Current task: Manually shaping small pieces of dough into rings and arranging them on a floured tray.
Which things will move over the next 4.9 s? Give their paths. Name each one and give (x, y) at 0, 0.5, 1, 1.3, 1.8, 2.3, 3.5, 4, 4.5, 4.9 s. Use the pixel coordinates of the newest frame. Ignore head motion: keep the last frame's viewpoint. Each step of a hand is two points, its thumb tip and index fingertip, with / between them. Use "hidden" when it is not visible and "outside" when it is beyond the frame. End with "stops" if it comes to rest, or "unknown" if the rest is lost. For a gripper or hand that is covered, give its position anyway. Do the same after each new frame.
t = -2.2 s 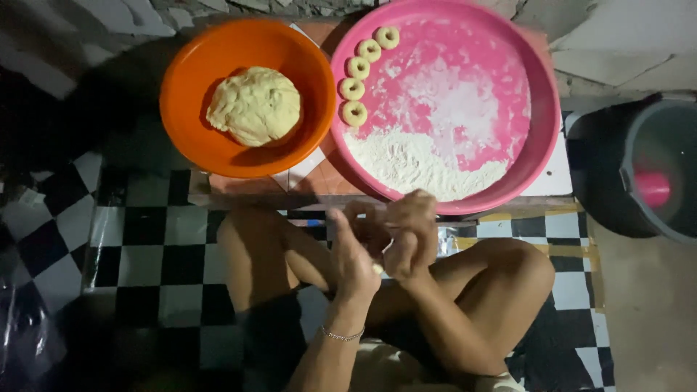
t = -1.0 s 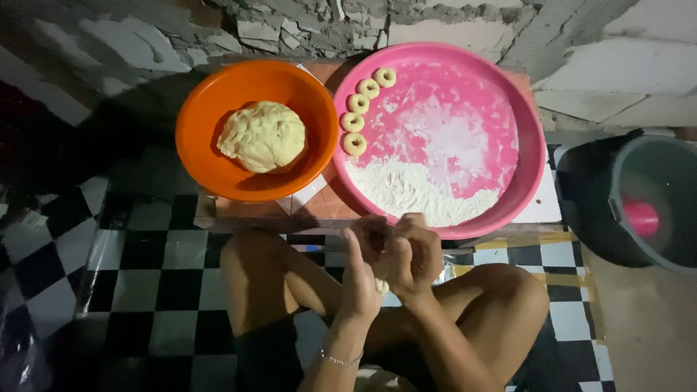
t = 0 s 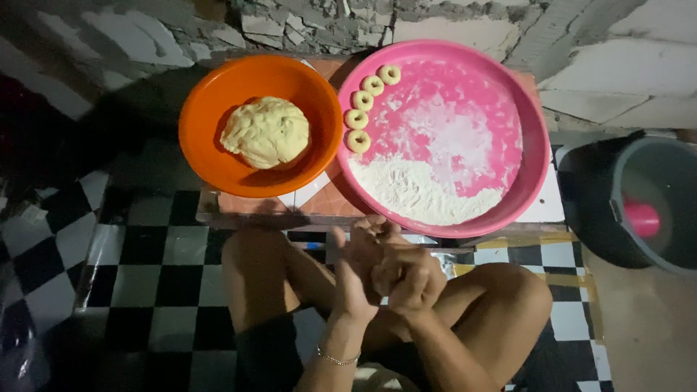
small pale dough ball: hidden hidden hidden hidden hidden (373, 277) (384, 282) (384, 285) stops
left hand: (330, 234)/(378, 222) (301, 237)/(348, 215) (327, 224)/(373, 238) (320, 226)/(369, 208) (319, 236)/(370, 230) (327, 224)/(355, 211) (337, 225)/(380, 210) (316, 230)/(359, 217) (340, 244)/(370, 232) (335, 228)/(380, 219)
right hand: (418, 270)/(391, 266) (381, 293)/(349, 277) (388, 242)/(394, 233) (408, 243)/(376, 252) (408, 282)/(384, 244) (383, 231)/(383, 226) (409, 244)/(383, 252) (411, 274)/(363, 261) (387, 270)/(372, 254) (420, 259)/(380, 260)

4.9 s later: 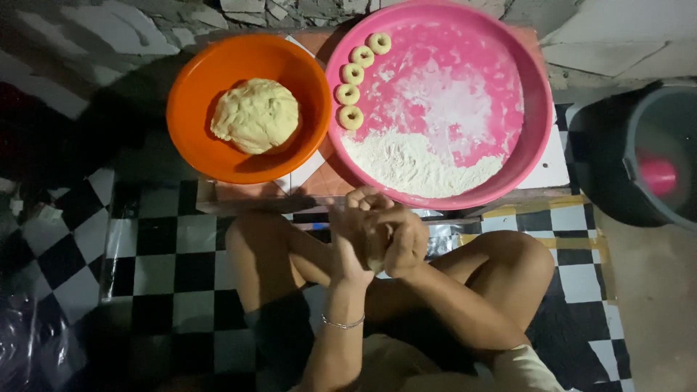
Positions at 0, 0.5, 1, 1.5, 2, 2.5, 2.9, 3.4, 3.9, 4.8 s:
small pale dough ball: (375, 264) (368, 250) (372, 256) (378, 259) hidden hidden hidden (367, 259) hidden hidden
left hand: (323, 202)/(370, 190) (308, 209)/(350, 193) (329, 210)/(359, 186) (325, 206)/(372, 184) (299, 210)/(341, 200) (314, 207)/(338, 187) (295, 212)/(341, 189) (309, 220)/(338, 196) (318, 208)/(361, 190) (352, 233)/(340, 217)
right hand: (407, 230)/(367, 234) (413, 249)/(358, 236) (381, 222)/(367, 212) (429, 219)/(372, 223) (390, 266)/(348, 244) (360, 229)/(358, 205) (373, 223)/(350, 227) (397, 232)/(361, 226) (375, 218)/(367, 215) (359, 249)/(353, 238)

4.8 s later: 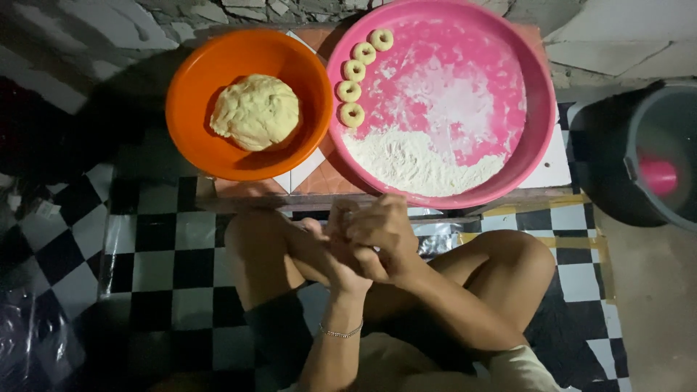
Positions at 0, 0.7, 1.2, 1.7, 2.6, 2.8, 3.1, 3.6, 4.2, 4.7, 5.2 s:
small pale dough ball: hidden (372, 269) (374, 266) (375, 263) hidden hidden hidden hidden (370, 252) (368, 249) (366, 245)
left hand: (352, 234)/(340, 218) (319, 204)/(356, 211) (341, 207)/(368, 188) (318, 211)/(365, 190) (318, 212)/(369, 194) (301, 209)/(353, 197) (309, 204)/(359, 182) (307, 200)/(360, 177) (317, 203)/(363, 181) (332, 200)/(368, 195) (328, 205)/(352, 181)
right hand: (360, 251)/(354, 239) (395, 240)/(364, 236) (395, 218)/(376, 207) (414, 224)/(369, 231) (375, 226)/(371, 215) (365, 249)/(363, 241) (383, 214)/(370, 209) (370, 228)/(368, 251) (443, 252)/(376, 237) (397, 228)/(376, 229) (391, 192)/(389, 190)

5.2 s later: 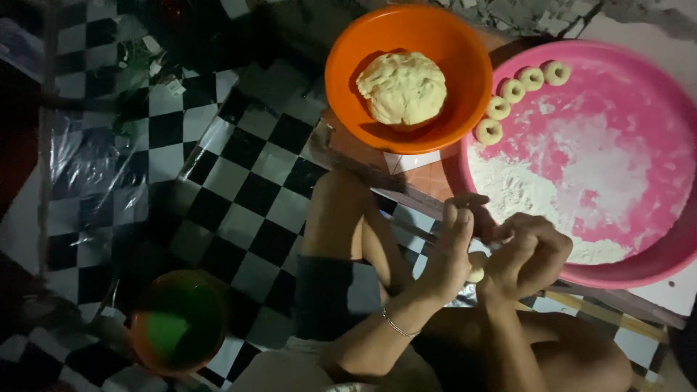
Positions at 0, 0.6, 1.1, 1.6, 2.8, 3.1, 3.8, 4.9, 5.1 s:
left hand: (459, 214)/(486, 200) (406, 178)/(444, 185) (418, 209)/(470, 204) (423, 219)/(471, 214) (459, 218)/(497, 219) (446, 221)/(486, 224) (461, 221)/(493, 244) (429, 207)/(487, 210) (451, 217)/(494, 216)
right hand: (531, 232)/(526, 228) (469, 235)/(455, 228) (492, 291)/(467, 268) (485, 273)/(487, 277) (537, 276)/(511, 264) (505, 271)/(482, 256) (517, 263)/(486, 262) (476, 259)/(485, 291) (521, 261)/(504, 254)

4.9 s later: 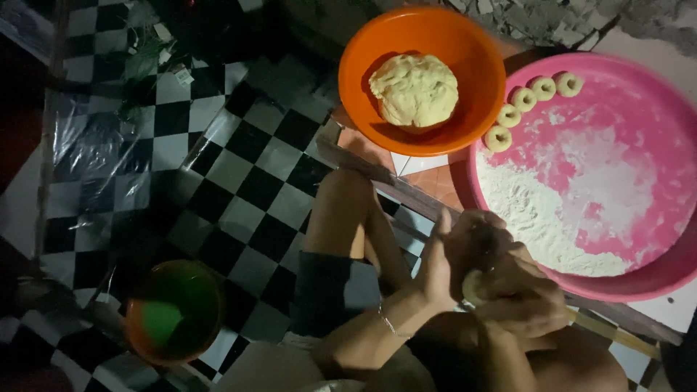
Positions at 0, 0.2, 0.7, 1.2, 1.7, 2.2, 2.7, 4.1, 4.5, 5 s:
left hand: (440, 213)/(499, 220) (464, 224)/(506, 227) (445, 211)/(500, 228) (438, 213)/(476, 234) (463, 226)/(505, 241) (465, 216)/(505, 230) (443, 211)/(490, 223) (430, 207)/(476, 228) (457, 214)/(503, 225) (441, 204)/(484, 213)
right hand: (487, 268)/(493, 301) (532, 273)/(514, 265) (480, 287)/(481, 309) (487, 278)/(479, 283) (508, 268)/(500, 263) (569, 300)/(514, 279) (557, 328)/(484, 285) (517, 281)/(468, 258) (538, 257)/(505, 266) (480, 264)/(479, 261)

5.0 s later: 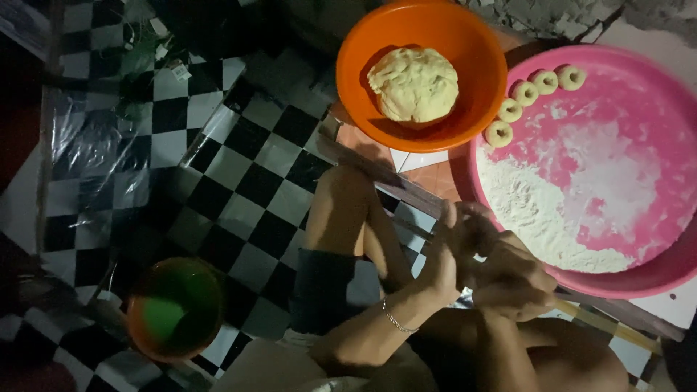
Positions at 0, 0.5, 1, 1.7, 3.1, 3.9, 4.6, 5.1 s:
left hand: (441, 201)/(485, 211) (454, 212)/(488, 229) (476, 226)/(503, 231) (464, 212)/(503, 231) (458, 205)/(507, 218) (466, 207)/(503, 223) (457, 210)/(504, 229) (439, 209)/(493, 223)
right hand: (481, 263)/(480, 259) (530, 276)/(501, 262) (534, 244)/(526, 242) (533, 262)/(518, 282) (525, 283)/(494, 264) (564, 275)/(499, 285) (491, 267)/(489, 268) (482, 274)/(482, 283)

